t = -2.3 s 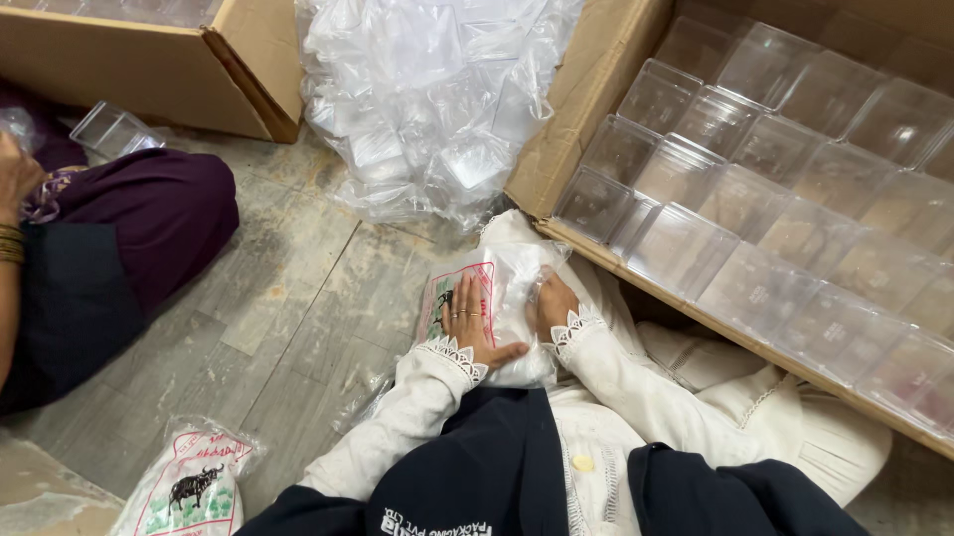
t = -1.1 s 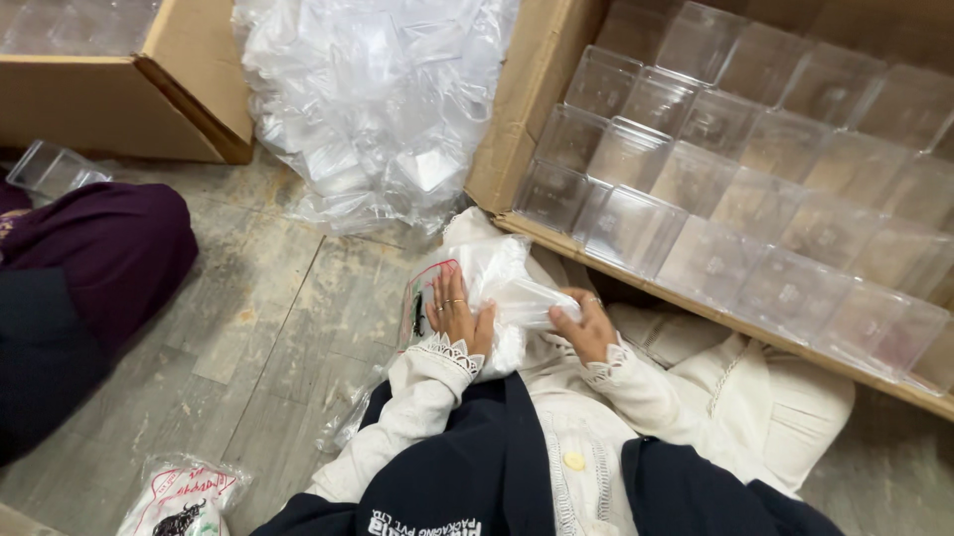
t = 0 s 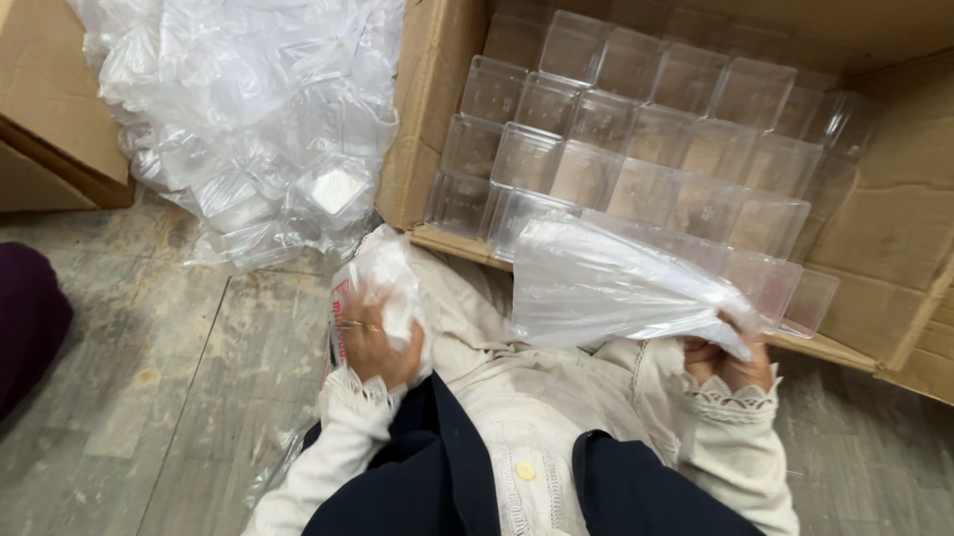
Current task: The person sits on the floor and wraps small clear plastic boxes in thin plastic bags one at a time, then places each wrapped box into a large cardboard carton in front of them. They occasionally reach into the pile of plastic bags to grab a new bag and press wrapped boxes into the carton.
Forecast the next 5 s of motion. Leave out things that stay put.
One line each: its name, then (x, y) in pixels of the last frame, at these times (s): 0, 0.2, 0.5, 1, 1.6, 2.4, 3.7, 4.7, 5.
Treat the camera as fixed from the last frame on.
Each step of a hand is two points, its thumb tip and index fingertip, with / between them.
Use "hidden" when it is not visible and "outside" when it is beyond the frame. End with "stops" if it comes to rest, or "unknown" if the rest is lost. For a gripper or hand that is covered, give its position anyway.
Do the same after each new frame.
bunch of thin clear plastic bags: (619, 290) (607, 288) (560, 307) (560, 337) (547, 302) (539, 285) (512, 326) (438, 284) (367, 341)
clear plastic box: (529, 223) (529, 223) (529, 223) (529, 223) (529, 223) (529, 223) (529, 223) (498, 243) (412, 320)
thin clear plastic bag: hidden hidden hidden hidden hidden hidden (534, 336) (483, 262) (414, 335)
left hand: (415, 323)/(390, 295) (543, 388)/(574, 386) (492, 267)/(515, 272) (562, 366)/(587, 318) (535, 299)/(542, 274) (534, 264)/(536, 254) (537, 283)/(536, 302) (444, 221)/(456, 221) (368, 288)/(375, 304)
right hand: (728, 307)/(710, 296) (693, 323)/(692, 298) (642, 350)/(661, 306) (599, 329)/(597, 293) (607, 269)/(606, 263) (573, 276)/(562, 274) (573, 290)/(567, 302) (551, 221)/(547, 231) (443, 273)/(437, 280)

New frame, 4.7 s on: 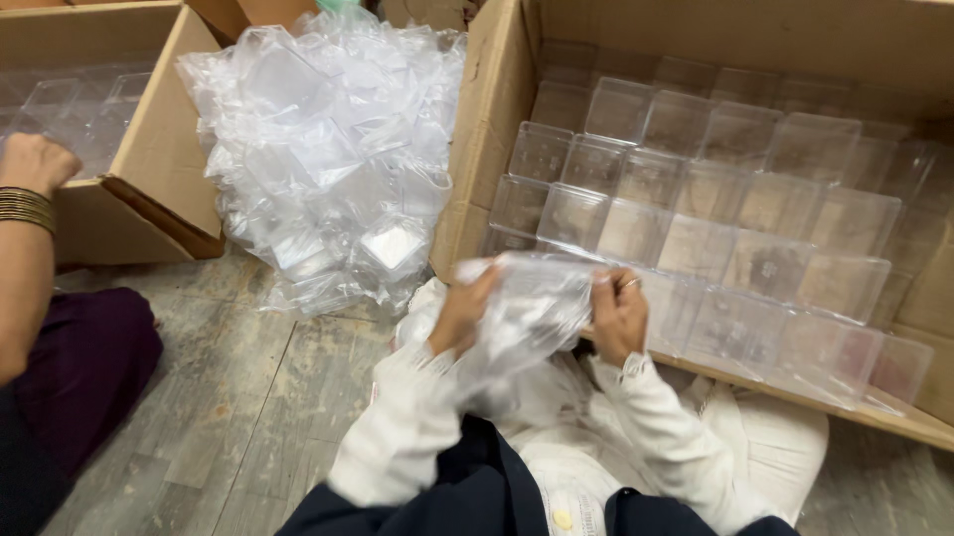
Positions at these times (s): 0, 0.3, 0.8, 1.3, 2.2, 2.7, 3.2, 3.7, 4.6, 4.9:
bunch of thin clear plastic bags: (484, 335) (416, 386) (432, 415) (375, 310) (501, 333) (546, 371) (479, 418) (565, 348) (372, 356) (366, 304)
clear plastic box: (544, 298) (459, 368) (494, 392) (390, 246) stops
clear plastic box: (654, 308) (654, 308) (654, 308) (654, 308) (654, 308) (654, 308) (654, 308) (633, 307) (459, 381) (437, 367)
thin clear plastic bag: (529, 316) (461, 383) (496, 380) (392, 252) stops
thin clear plastic bag: hidden hidden hidden hidden (555, 364) (576, 379) (572, 432) (607, 341) (465, 371) (444, 358)
left hand: (492, 274)/(503, 273) (418, 335)/(425, 350) (444, 390)/(481, 393) (389, 255)/(339, 255) (539, 324)/(530, 333) (570, 343)/(565, 351) (503, 379)/(512, 395) (593, 270)/(597, 274) (402, 328)/(410, 335) (414, 297)/(414, 301)
right hand: (597, 277)/(593, 286) (490, 322)/(485, 328) (477, 293)/(473, 288) (503, 331)/(507, 312) (595, 330)/(595, 323) (620, 344)/(613, 353) (667, 393)/(663, 378) (684, 297)/(679, 309) (519, 277)/(503, 297) (496, 269)/(491, 289)

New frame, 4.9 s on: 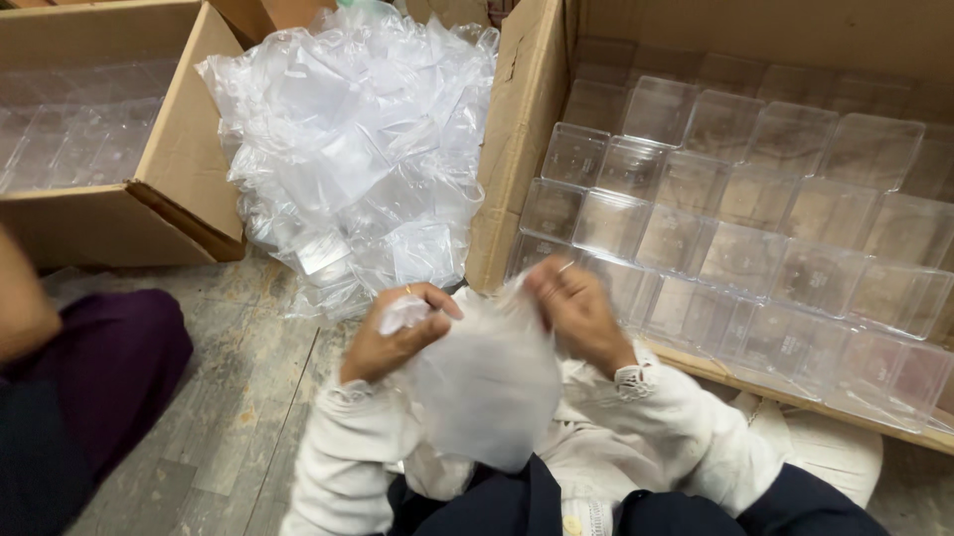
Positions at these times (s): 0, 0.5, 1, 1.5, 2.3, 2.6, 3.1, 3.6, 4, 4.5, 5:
bunch of thin clear plastic bags: (405, 320) (391, 70) (533, 284) (598, 369) (572, 428) (624, 363) (623, 350) (603, 386) (442, 298) (446, 212) (592, 352)
clear plastic box: (484, 390) (428, 96) hidden hidden hidden hidden hidden hidden hidden hidden hidden
clear plastic box: (783, 351) (783, 351) (783, 351) (783, 351) (783, 351) (771, 351) (695, 381) (664, 439) (501, 235) hidden hidden
thin clear plastic bag: (484, 375) (425, 96) hidden hidden hidden hidden hidden hidden hidden hidden hidden
thin clear plastic bag: hidden hidden hidden (631, 376) (639, 455) (692, 387) (675, 386) (664, 431) (502, 235) hidden hidden
left hand: (456, 314)/(454, 316) outside/(375, 10) (514, 238)/(526, 219) (611, 334)/(583, 342) (591, 376)/(611, 386) (678, 312)/(682, 310) (659, 313)/(663, 321) (641, 369)/(646, 378) (433, 238)/(443, 230) (431, 148)/(410, 122) (574, 290)/(572, 245)
right hand: (536, 281)/(529, 301) (646, 304)/(647, 295) (570, 300)/(584, 258) (671, 349)/(664, 337) (725, 395)/(717, 403) (812, 346)/(817, 334) (775, 355)/(763, 364) (727, 368)/(711, 359) (642, 309)/(640, 302) (634, 319)/(637, 304) (607, 400)/(623, 321)

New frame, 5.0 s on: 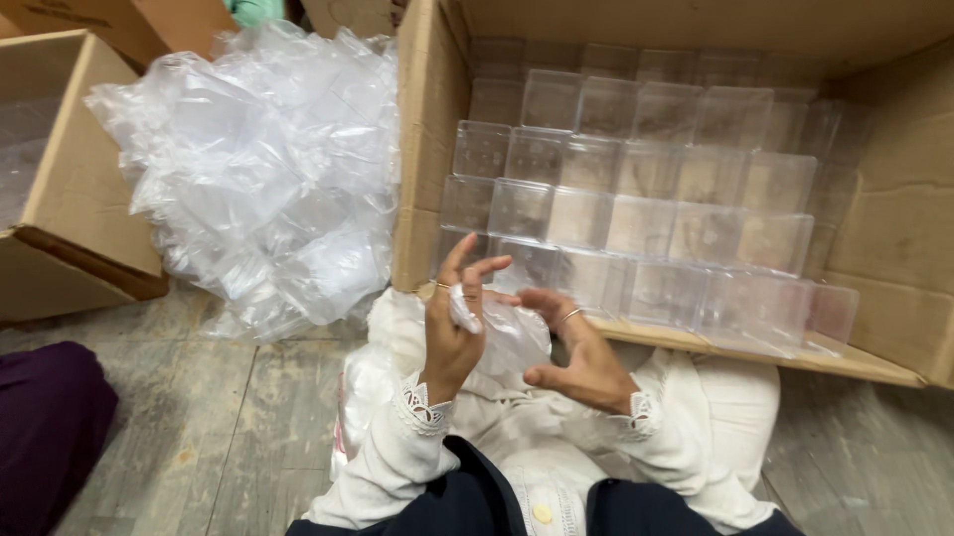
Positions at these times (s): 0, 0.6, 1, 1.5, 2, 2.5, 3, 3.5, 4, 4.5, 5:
bunch of thin clear plastic bags: (499, 328) (552, 351) (565, 361) (568, 390) (568, 397) (548, 378) (541, 372) (575, 383) (592, 369) (608, 361) (522, 436)
clear plastic box: (757, 313) (757, 313) (757, 313) (757, 313) (757, 313) (757, 313) (757, 313) (757, 313) (757, 313) (698, 377) (632, 455)
thin clear plastic bag: hidden (578, 357) (591, 365) (591, 392) (591, 403) (591, 395) (580, 396) (600, 400) (695, 376) (670, 399) (624, 424)
left hand: (472, 272)/(470, 231) (565, 329)/(558, 326) (573, 330)/(575, 339) (583, 355)/(586, 365) (586, 355)/(579, 373) (567, 335)/(587, 354) (559, 328)/(578, 347) (603, 341)/(607, 369) (658, 310)/(665, 307) (674, 334)/(677, 331) (563, 420)/(563, 409)
right hand: (517, 370)/(526, 295) (608, 324)/(596, 326) (626, 325)/(622, 330) (634, 332)/(623, 342) (635, 347)/(621, 355) (641, 338)/(627, 349) (625, 342)/(618, 353) (654, 335)/(643, 354) (795, 348)/(793, 328) (775, 360)/(749, 332) (610, 296)/(598, 297)

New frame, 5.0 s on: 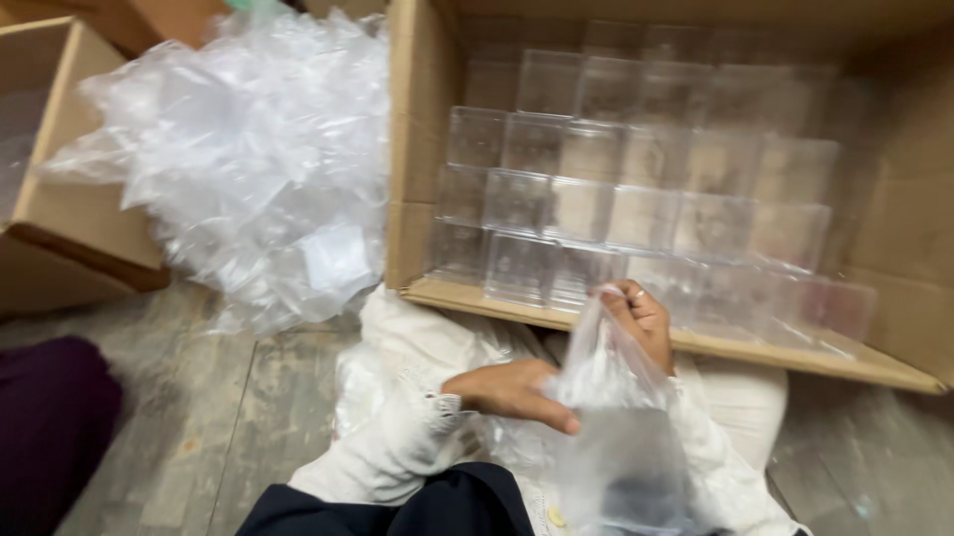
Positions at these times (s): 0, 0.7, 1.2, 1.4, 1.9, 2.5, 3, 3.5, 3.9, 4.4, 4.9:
bunch of thin clear plastic bags: (514, 435) (309, 218) (498, 354) (455, 239) (478, 179) (441, 247) (425, 295) (420, 350) (411, 355) (428, 344) (503, 328)
clear plastic box: (549, 83) (549, 83) (549, 83) (549, 83) (537, 96) (507, 199) (509, 275) stops
clear plastic box: (608, 91) (608, 91) (608, 91) (608, 91) (600, 102) (593, 207) (584, 286) stops
clear plastic box: (671, 97) (671, 97) (671, 97) (671, 97) (663, 109) (686, 218) (664, 297) stops
clear plastic box: (741, 103) (741, 103) (741, 103) (741, 103) (732, 111) (790, 225) (760, 313) stops
clear plastic box: hidden hidden hidden hidden hidden hidden (779, 234) (762, 242) (898, 232) (830, 327) (845, 323)
left hand: (556, 420)/(558, 407) (331, 160)/(322, 151) (484, 255)/(507, 252) (468, 127)/(465, 138) (533, 115)/(510, 127) (478, 226)/(459, 227) (473, 293)/(447, 275) (440, 346)/(434, 337) (419, 328)/(408, 315) (457, 306)/(449, 280) (470, 283)/(482, 264)
right hand: (608, 292)/(595, 293) (596, 308)/(596, 300) (530, 360)/(525, 339) (720, 231)/(727, 213) (712, 128)/(770, 98) (761, 260)/(821, 206) (777, 311)/(843, 280) (746, 254)/(769, 208) (909, 238)/outside (852, 321)/(906, 319) (528, 367)/(536, 344)

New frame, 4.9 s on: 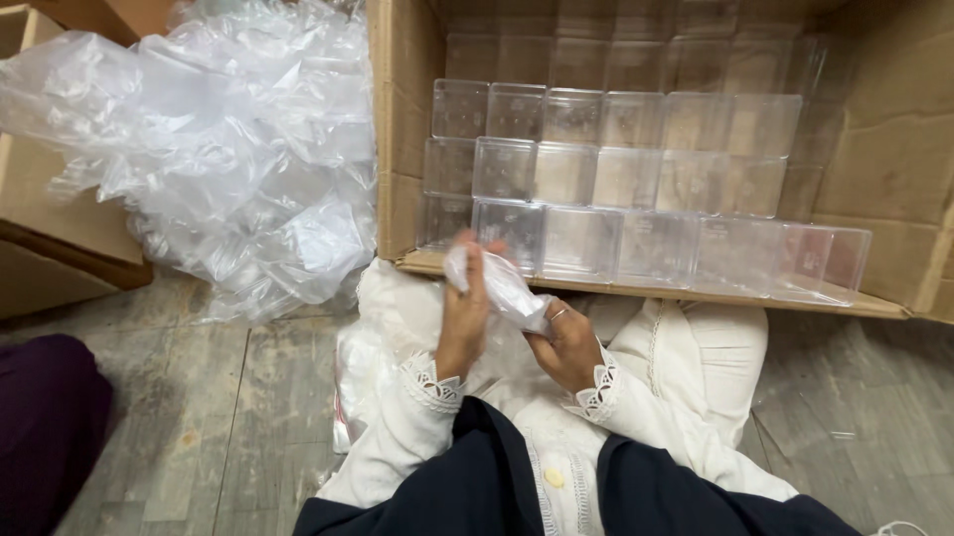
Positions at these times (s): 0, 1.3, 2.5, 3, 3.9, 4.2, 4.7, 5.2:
bunch of thin clear plastic bags: (499, 290) (515, 332) (379, 361) (336, 290) (467, 295) (502, 310) (517, 329) (502, 355)
clear plastic box: (507, 235) (507, 235) (428, 357) (285, 141) hidden hidden hidden hidden
thin clear plastic bag: hidden (530, 340) (428, 360) (300, 158) hidden hidden hidden hidden
left hand: (466, 246)/(476, 229) (520, 294)/(529, 302) (392, 316)/(401, 334) (262, 180)/(274, 178) (431, 225)/(438, 208) (511, 272)/(505, 253) (533, 285)/(528, 272) (507, 328)/(524, 331)
right hand: (526, 328)/(532, 306) (564, 289)/(557, 301) (463, 306)/(463, 307) (474, 285)/(475, 280) (494, 309)/(505, 266) (552, 262)/(555, 250) (567, 278)/(563, 283) (590, 304)/(583, 312)

